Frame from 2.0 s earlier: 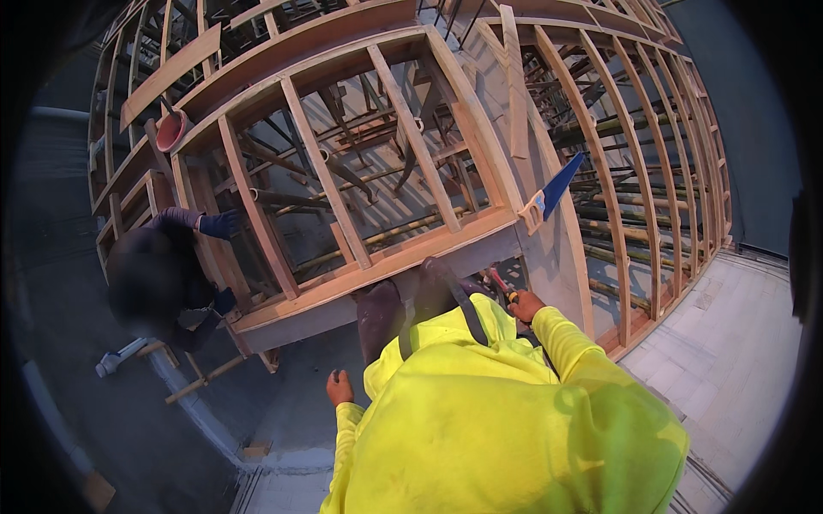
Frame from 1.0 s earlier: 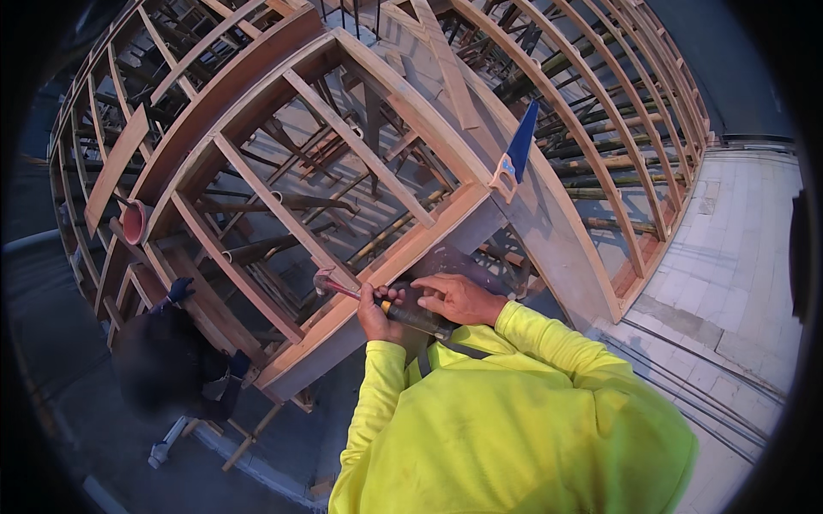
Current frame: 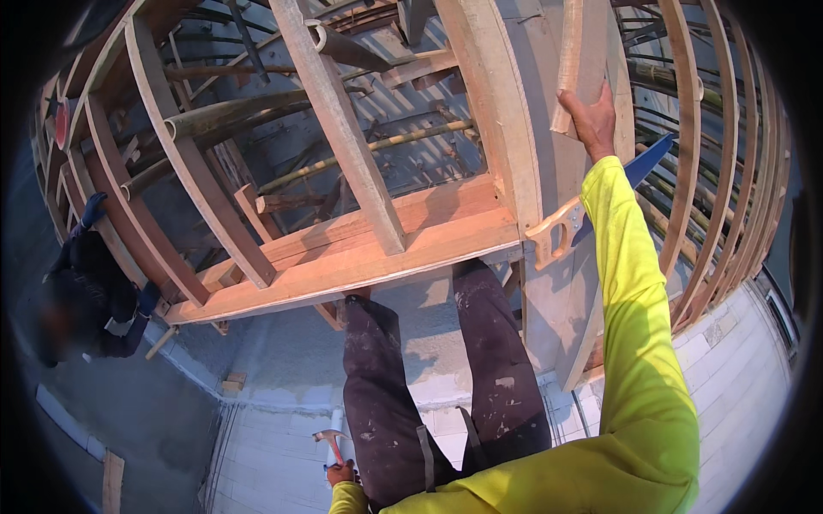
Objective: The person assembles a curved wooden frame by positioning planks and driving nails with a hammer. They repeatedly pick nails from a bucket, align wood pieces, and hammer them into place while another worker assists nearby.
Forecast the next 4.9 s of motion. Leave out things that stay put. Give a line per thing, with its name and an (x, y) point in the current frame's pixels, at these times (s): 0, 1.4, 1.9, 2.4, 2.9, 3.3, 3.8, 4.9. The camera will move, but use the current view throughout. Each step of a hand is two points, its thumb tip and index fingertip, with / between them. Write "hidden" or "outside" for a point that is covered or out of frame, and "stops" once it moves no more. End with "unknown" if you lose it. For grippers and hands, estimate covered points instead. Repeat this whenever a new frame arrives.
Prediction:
claw hammer with red shaft and black grip: (338, 457) (327, 445) (354, 459) (317, 445) (319, 441) (382, 449) (421, 361) (364, 216)
left hand: (345, 460)/(344, 467) (340, 450)/(343, 454) (370, 463)/(371, 466) (336, 449)/(338, 451) (336, 443)/(339, 447) (407, 451)/(408, 455) (444, 349)/(444, 366) (391, 203)/(398, 211)
right hand: (564, 98)/(593, 87) (398, 368)/(414, 320) (614, 369)/(621, 330) (613, 414)/(622, 385) (617, 401)/(619, 390) (652, 162)/(649, 163) (531, 34)/(531, 44) outside

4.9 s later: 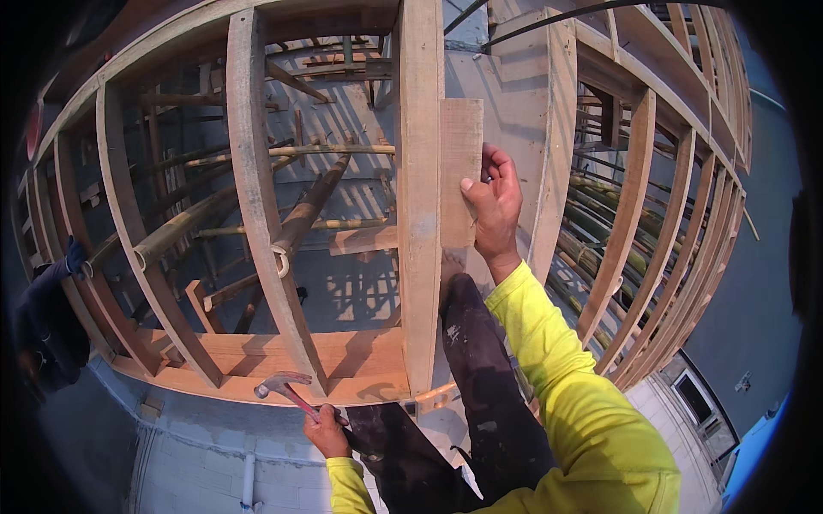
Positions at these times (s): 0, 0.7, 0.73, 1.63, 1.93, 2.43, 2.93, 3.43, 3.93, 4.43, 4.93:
claw hammer with red shaft and black grip: (310, 411) (225, 214) (223, 202) (232, 169) (252, 173) (259, 165) (255, 178) (256, 177) (259, 173) (261, 176) (269, 160)
small bunch of nails: hidden (499, 104) (496, 94) (503, 122) (505, 133) outside outside outside outside outside outside
left hand: (327, 405)/(331, 411) (235, 209)/(229, 211) (232, 190)/(225, 195) (245, 153)/(253, 162) (263, 156)/(262, 171) (272, 151)/(261, 159) (271, 166)/(254, 158) (271, 165)/(255, 158) (275, 161)/(257, 155) (279, 163)/(258, 156) (283, 149)/(268, 152)
right hand: (459, 171)/(475, 141) (502, 114)/(497, 113) (498, 96)/(491, 97) (475, 32)/(479, 29) (503, 124)/(494, 120) outside outside outside outside outside outside

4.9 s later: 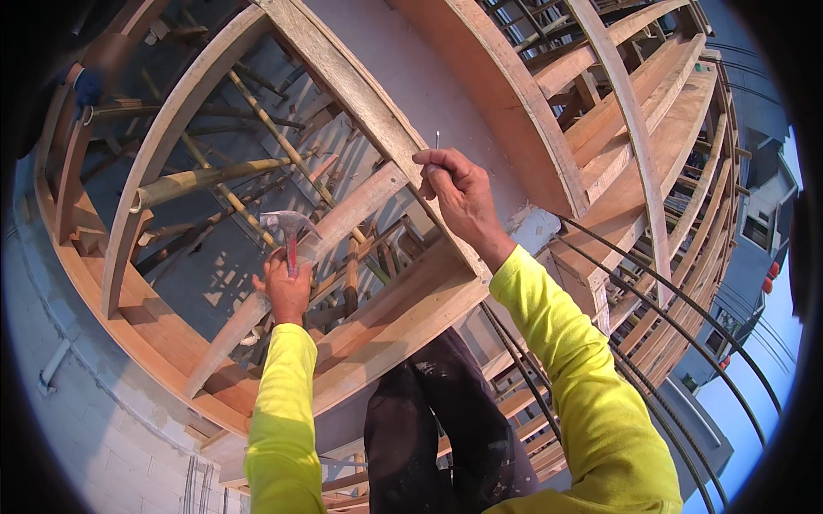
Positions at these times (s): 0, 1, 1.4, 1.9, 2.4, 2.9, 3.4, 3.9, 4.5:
claw hammer with red shaft and black grip: (292, 261) hidden hidden (147, 498) (150, 298) hidden hidden hidden outside
small bunch of nails: (436, 144) (627, 310) (547, 283) (660, 204) hidden hidden hidden hidden hidden
left hand: (308, 267)/(296, 251) outside (274, 513)/(276, 511) (186, 501)/(200, 513) (149, 296)/(183, 326) unknown
right hand: (429, 171)/(415, 167) (631, 321)/(636, 302) (570, 279)/(565, 267) (676, 183)/(666, 178) unknown

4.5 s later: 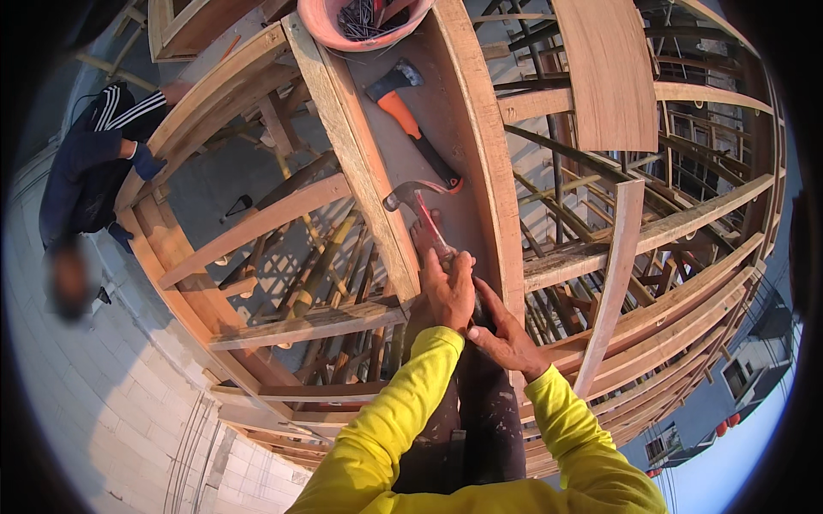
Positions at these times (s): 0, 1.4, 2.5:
claw hammer with red shaft and black grip: (444, 251) hidden (413, 111)
pink bucket holding nails and a try square: (364, 13) (369, 33) (305, 152)
left hand: (462, 251)/(459, 252) (397, 187)/(356, 159) (298, 210)/(294, 211)
right hand: (477, 312)/(484, 272) (459, 90)/(458, 85) outside

